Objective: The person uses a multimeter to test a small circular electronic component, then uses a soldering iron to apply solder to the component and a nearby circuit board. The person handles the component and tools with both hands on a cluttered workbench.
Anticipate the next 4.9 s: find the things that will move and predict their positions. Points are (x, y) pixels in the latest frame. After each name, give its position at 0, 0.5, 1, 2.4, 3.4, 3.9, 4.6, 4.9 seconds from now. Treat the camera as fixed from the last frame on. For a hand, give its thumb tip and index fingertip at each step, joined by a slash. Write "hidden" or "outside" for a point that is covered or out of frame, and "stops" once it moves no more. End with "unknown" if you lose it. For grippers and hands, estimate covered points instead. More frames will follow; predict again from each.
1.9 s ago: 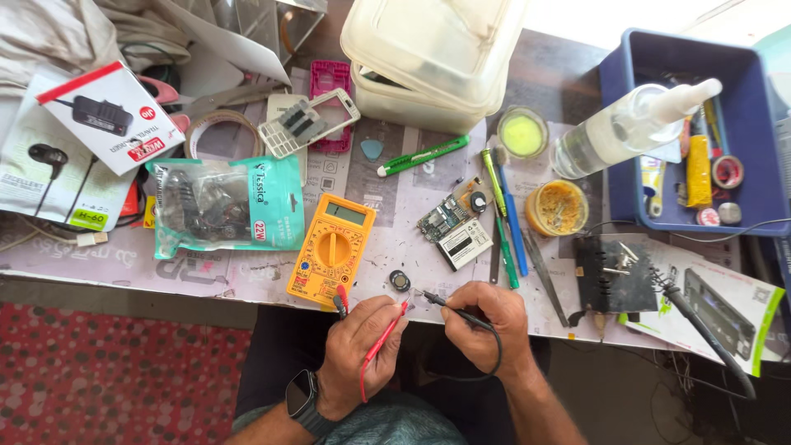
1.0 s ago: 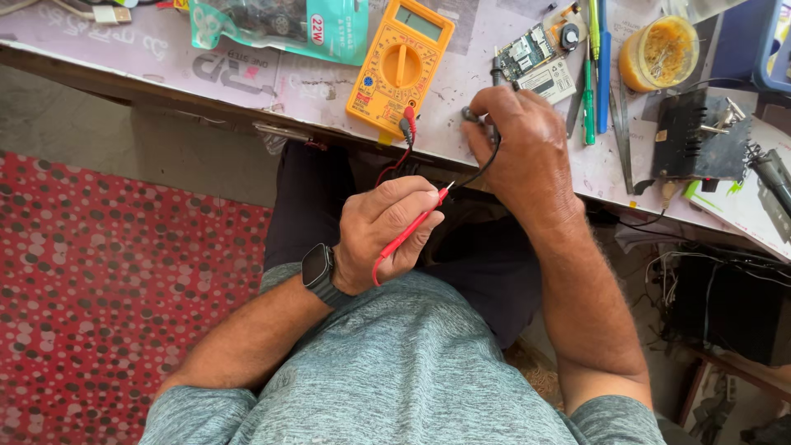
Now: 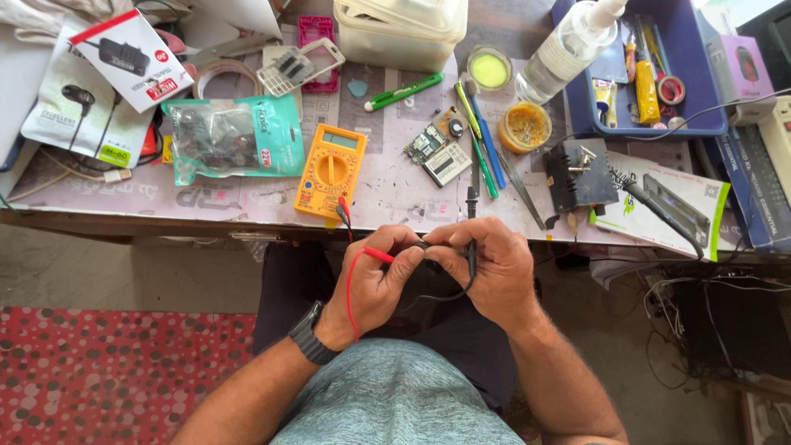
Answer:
small oval speaker: (423, 245) (408, 238) (409, 242) (383, 208) (368, 209) stops
red test probe: (381, 256) (358, 235) (358, 242) (353, 265) (369, 245) (360, 246) stops
black test probe: (471, 225) (480, 240) (468, 237) (414, 203) (439, 225) (429, 241) stops
left hand: (419, 251)/(413, 247) (394, 234)/(397, 247) (400, 241)/(399, 253) (384, 258)/(366, 227) (373, 259)/(365, 242) (372, 256)/(373, 233) stops
right hand: (435, 254)/(455, 240) (427, 270)/(468, 244) (417, 253)/(452, 241) (388, 200)/(406, 194) (432, 223)/(430, 211) (417, 238)/(421, 226) (418, 239)/(425, 231) (423, 240)/(426, 229)

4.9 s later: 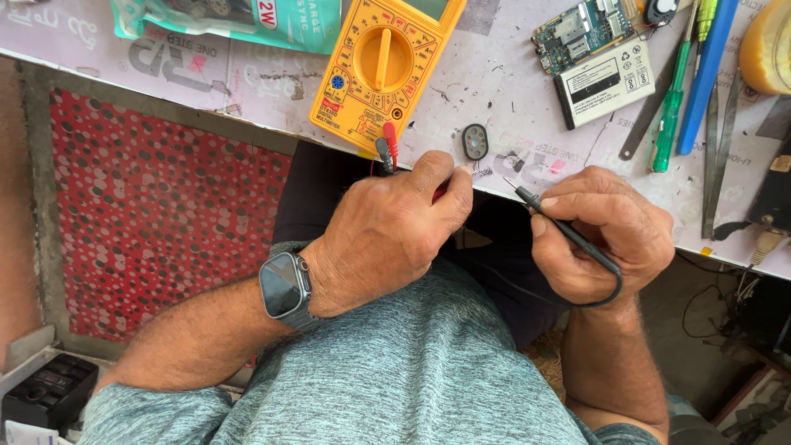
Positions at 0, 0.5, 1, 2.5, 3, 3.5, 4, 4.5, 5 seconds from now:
black test probe: (556, 222) (559, 223) (560, 221) (548, 217) (543, 213) (552, 216) (553, 216) (539, 215) (535, 212)
left hand: (446, 209)/(462, 175) (438, 207)/(456, 174) (437, 208)/(454, 178) (457, 211)/(451, 189) (449, 211)/(453, 192) (443, 211)/(457, 186) (442, 211)/(454, 188) stops
right hand: (541, 206)/(556, 196) (543, 210)/(554, 196) (543, 207)/(553, 192) (525, 204)/(537, 195) (522, 198)/(538, 191) (533, 203)/(546, 195) (533, 203)/(547, 195) (514, 202)/(531, 193) (510, 200)/(524, 190)

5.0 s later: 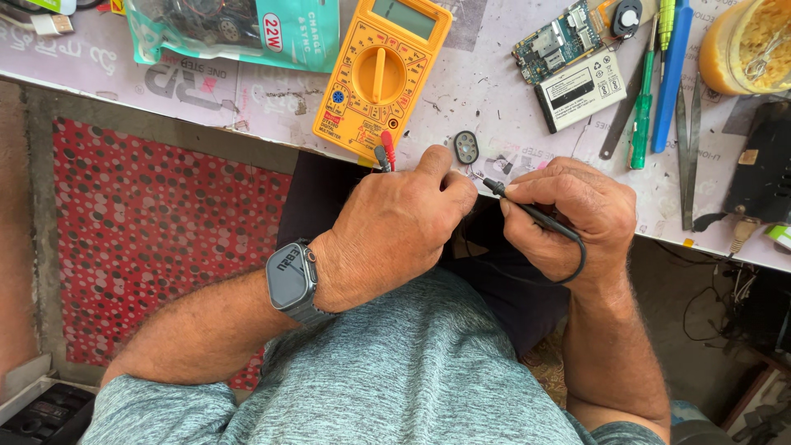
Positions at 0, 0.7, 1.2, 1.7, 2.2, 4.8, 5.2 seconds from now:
black test probe: (528, 208) (528, 209) (536, 208) (532, 207) (559, 185) hidden hidden
left hand: (442, 207)/(451, 189) (445, 206)/(452, 190) (449, 212)/(460, 194) (444, 214)/(457, 193) (451, 216)/(447, 196) (278, 84)/(225, 56) (457, 164)/(439, 157)
right hand: (505, 198)/(517, 187) (504, 199)/(518, 189) (518, 206)/(528, 193) (514, 204)/(525, 192) (540, 187)/(549, 171) outside (543, 427)/(554, 427)

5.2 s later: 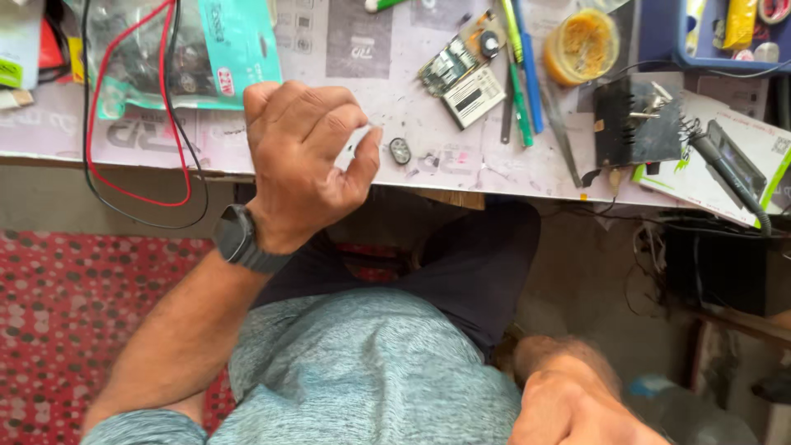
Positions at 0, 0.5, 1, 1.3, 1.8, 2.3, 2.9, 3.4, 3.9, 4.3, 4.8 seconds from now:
white phone battery: (473, 96) (473, 96) (473, 96) (473, 96) (480, 104) (496, 139) (499, 141) (498, 143) (495, 149) stops
phone circuit board: (461, 57) (461, 57) (461, 57) (461, 57) (461, 57) (487, 61) (466, 63) (439, 91) (435, 95) stops
left hand: (376, 129)/(360, 120) (384, 112)/(372, 101) (411, 104)/(409, 59) (415, 75)/(423, 29) (383, 124)/(381, 73) (474, 95)/(470, 35) (448, 91)/(457, 31) (411, 107)/(429, 59) (405, 101)/(421, 65) (377, 117)/(397, 88) (391, 133)/(411, 115)
right hand: (500, 340)/(508, 336) (545, 352)/(548, 349) (513, 306)/(535, 291) (474, 166)/(508, 132) (468, 119)/(501, 70) (474, 154)/(513, 111) (478, 159)/(522, 126) (480, 164)/(515, 134) (493, 167)/(516, 143) (460, 168)/(469, 160) (477, 190)/(502, 192)

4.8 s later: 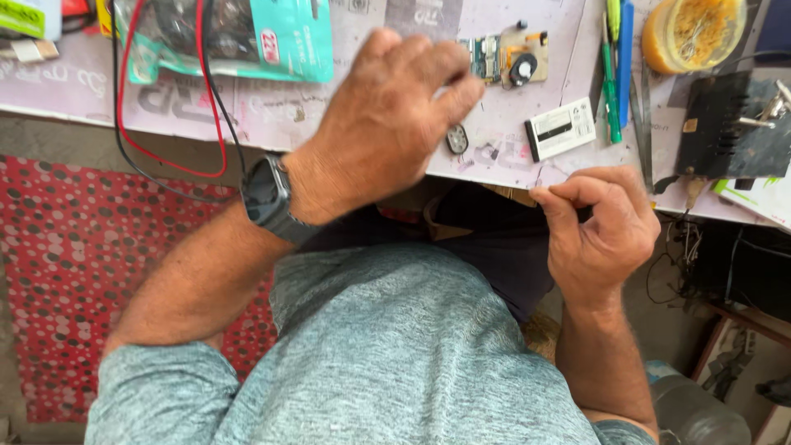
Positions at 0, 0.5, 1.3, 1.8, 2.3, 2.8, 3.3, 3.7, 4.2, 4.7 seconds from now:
small oval speaker: (457, 138) (559, 100) (769, 19) (746, 16) (727, 14) (739, 21) (789, 34) (682, 136) (562, 162) (509, 164)
soldering iron: outside outside outside outside outside outside outside outside outside (693, 271)
tiny piece of thin wire: (539, 177) (556, 184) (586, 197) (589, 193) (584, 193) (582, 193) (586, 198) hidden hidden hidden
left hand: (440, 104)/(467, 86) (439, 127)/(453, 119) outside outside outside (756, 2)/outside outside (656, 125)/(695, 106) (544, 161)/(554, 148) (496, 167)/(499, 153)
right hand: (531, 182)/(561, 189) (519, 208)/(545, 195) (575, 203)/(603, 210) (570, 203)/(602, 208) (569, 203)/(594, 208) (566, 202)/(589, 209) (568, 206)/(594, 215) outside outside (713, 371)/(734, 302)

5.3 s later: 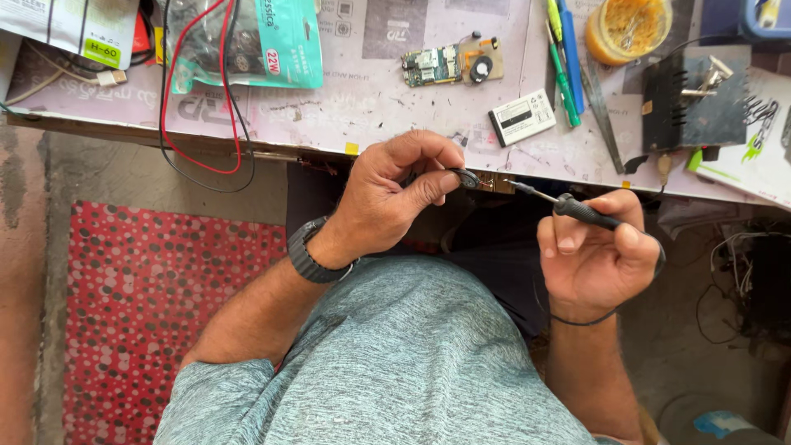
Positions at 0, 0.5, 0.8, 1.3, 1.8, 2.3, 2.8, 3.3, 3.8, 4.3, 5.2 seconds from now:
soldering iron: (583, 213) (573, 215) (568, 215) (570, 217) (571, 218) (566, 219) (566, 219) (587, 228) (526, 256) (519, 250) (519, 252)
left hand: (454, 181)/(457, 165) (453, 184)/(459, 166) (455, 186)/(460, 170) (456, 187)/(458, 171) (455, 186)/(460, 169) (453, 184)/(458, 168) (454, 183)/(459, 168) (450, 180)/(454, 165) (444, 169)/(446, 159) stops
right hand: (632, 232)/(601, 216) (617, 232)/(591, 215) (611, 234)/(584, 216) (612, 238)/(588, 218) (611, 238)/(589, 219) (606, 241)/(585, 220) (608, 241)/(588, 220) (648, 270)/(612, 238) (520, 277)/(534, 269) (516, 269)/(524, 263) (515, 273)/(526, 265)

